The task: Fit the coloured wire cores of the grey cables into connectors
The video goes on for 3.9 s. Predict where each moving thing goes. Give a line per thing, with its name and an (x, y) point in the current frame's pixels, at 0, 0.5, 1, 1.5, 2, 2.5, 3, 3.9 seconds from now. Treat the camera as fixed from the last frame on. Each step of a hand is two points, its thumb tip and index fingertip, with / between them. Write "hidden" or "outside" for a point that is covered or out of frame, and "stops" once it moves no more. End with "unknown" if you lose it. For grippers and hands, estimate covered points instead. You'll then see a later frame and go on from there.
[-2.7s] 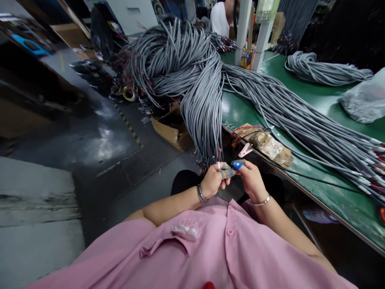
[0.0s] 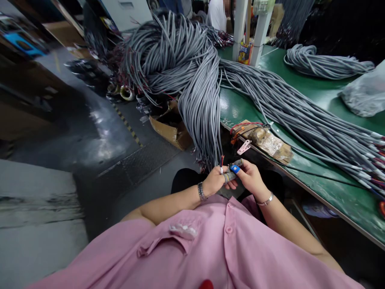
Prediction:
grey cable with coloured wire cores: (230, 173) (226, 168) (224, 166) (226, 165) (232, 161) stops
grey cable with white sleeve and coloured wire cores: (221, 169) (213, 165) (210, 164) (210, 159) (219, 151) (221, 152) (217, 154) (214, 158)
left hand: (237, 173)/(235, 179) (230, 165)/(229, 171) (228, 163)/(228, 168) (229, 164)/(228, 169) (235, 161)/(236, 165) (236, 162)/(236, 166) (235, 161)/(235, 166) (233, 160)/(232, 165)
right hand: (234, 168)/(235, 170) (233, 162)/(233, 164) (233, 164)/(234, 166) (252, 149)/(241, 154) (254, 145)/(241, 151) (254, 144)/(244, 148) stops

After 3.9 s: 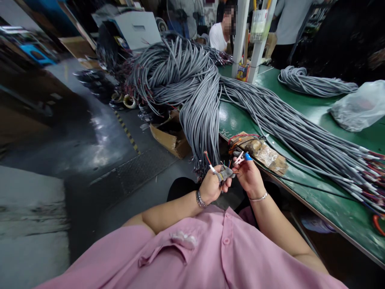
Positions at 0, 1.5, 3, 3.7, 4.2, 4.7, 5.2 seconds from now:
grey cable with white sleeve and coloured wire cores: (212, 168) (213, 175) (208, 173) (210, 175) (209, 176) (214, 166) (218, 165)
left hand: (230, 170)/(229, 175) (230, 177)/(227, 183) (223, 172)/(222, 178) (226, 175)/(224, 181) (225, 175)/(224, 181) (230, 170)/(230, 176) (233, 169)/(233, 175)
right hand: (247, 155)/(239, 158) (234, 178)/(232, 176) (227, 172)/(227, 173) (227, 172)/(228, 174) (243, 165)/(239, 169) (250, 154)/(240, 159) (248, 152)/(240, 157)

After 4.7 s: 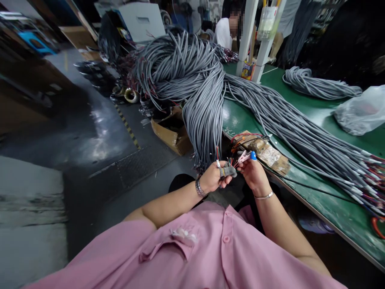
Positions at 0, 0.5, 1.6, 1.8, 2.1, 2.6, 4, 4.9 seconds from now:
grey cable with white sleeve and coloured wire cores: (218, 164) (222, 162) (222, 164) (220, 165) (218, 167) (222, 166) (215, 171) (220, 167)
right hand: (255, 153)/(244, 158) (252, 151)/(243, 155) (249, 153)/(244, 156) (254, 153)/(244, 156) (252, 154)/(245, 158) (252, 151)/(244, 156) (237, 172)/(236, 172) (252, 152)/(245, 157)

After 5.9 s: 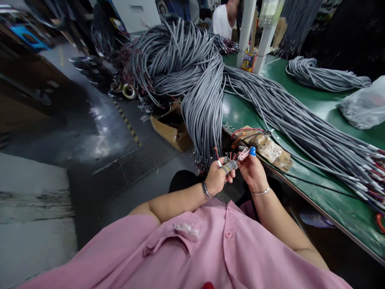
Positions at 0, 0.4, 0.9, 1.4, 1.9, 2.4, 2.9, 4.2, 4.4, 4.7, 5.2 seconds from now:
grey cable with coloured wire cores: (231, 163) (230, 165) (229, 162) (232, 161) (228, 166) (213, 168) (202, 204) hidden hidden hidden hidden
grey cable with white sleeve and coloured wire cores: (219, 163) (217, 165) (217, 162) (220, 162) (216, 166) (203, 166) (185, 169) (226, 184) (226, 189) (228, 183) (227, 180)
left hand: (236, 162)/(234, 167) (235, 164)/(233, 170) (233, 160)/(230, 165) (237, 160)/(233, 166) (231, 164)/(229, 170) (217, 164)/(220, 164) (201, 166)/(205, 165) (235, 195)/(234, 196) (231, 197)/(232, 196) (237, 191)/(235, 186) (233, 182)/(230, 183)
right hand: (251, 149)/(245, 152) (258, 150)/(244, 155) (253, 150)/(245, 154) (250, 150)/(245, 152) (255, 154)/(247, 157) (239, 166)/(238, 165) (227, 175)/(224, 173) (237, 195)/(236, 189) (234, 194)/(234, 184) (234, 182)/(235, 180) (235, 177)/(235, 177)

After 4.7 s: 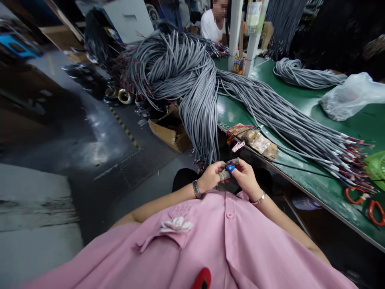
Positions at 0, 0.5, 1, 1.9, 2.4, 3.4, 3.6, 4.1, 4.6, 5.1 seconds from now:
grey cable with white sleeve and coloured wire cores: (224, 171) (223, 168) (221, 165) (219, 165) (221, 167) (227, 158) (228, 156) (230, 157) (228, 161) (226, 157)
left hand: (232, 177)/(230, 174) (228, 169)/(226, 171) (224, 164)/(223, 167) (222, 164)/(222, 168) (223, 166)/(223, 170) (227, 159)/(227, 161) (227, 155)/(228, 157) (229, 156)/(231, 158) (228, 160)/(228, 162) (228, 157)/(227, 159)
right hand: (229, 169)/(229, 168) (229, 165)/(230, 166) (227, 164)/(227, 161) (226, 162)/(227, 165) (225, 162)/(226, 164) (247, 143)/(238, 147) (246, 142)/(237, 147) (244, 142)/(239, 147) (248, 144)/(237, 149) (241, 143)/(235, 148)

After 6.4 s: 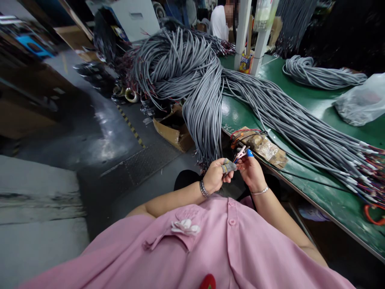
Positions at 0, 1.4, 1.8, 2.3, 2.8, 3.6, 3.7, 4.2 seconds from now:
grey cable with white sleeve and coloured wire cores: (231, 165) (232, 166) (232, 164) (232, 165) (231, 163) (230, 166) (229, 168) (229, 179)
left hand: (234, 166)/(232, 169) (235, 166)/(232, 169) (235, 164)/(233, 167) (234, 165)/(232, 168) (232, 162)/(231, 165) (233, 165)/(230, 169) (233, 168)/(229, 172) (237, 181)/(234, 183)
right hand: (249, 151)/(242, 154) (252, 150)/(244, 153) (252, 151)/(243, 155) (254, 150)/(244, 153) (253, 150)/(243, 153) (254, 151)/(241, 157) (249, 156)/(239, 162) (234, 177)/(234, 177)

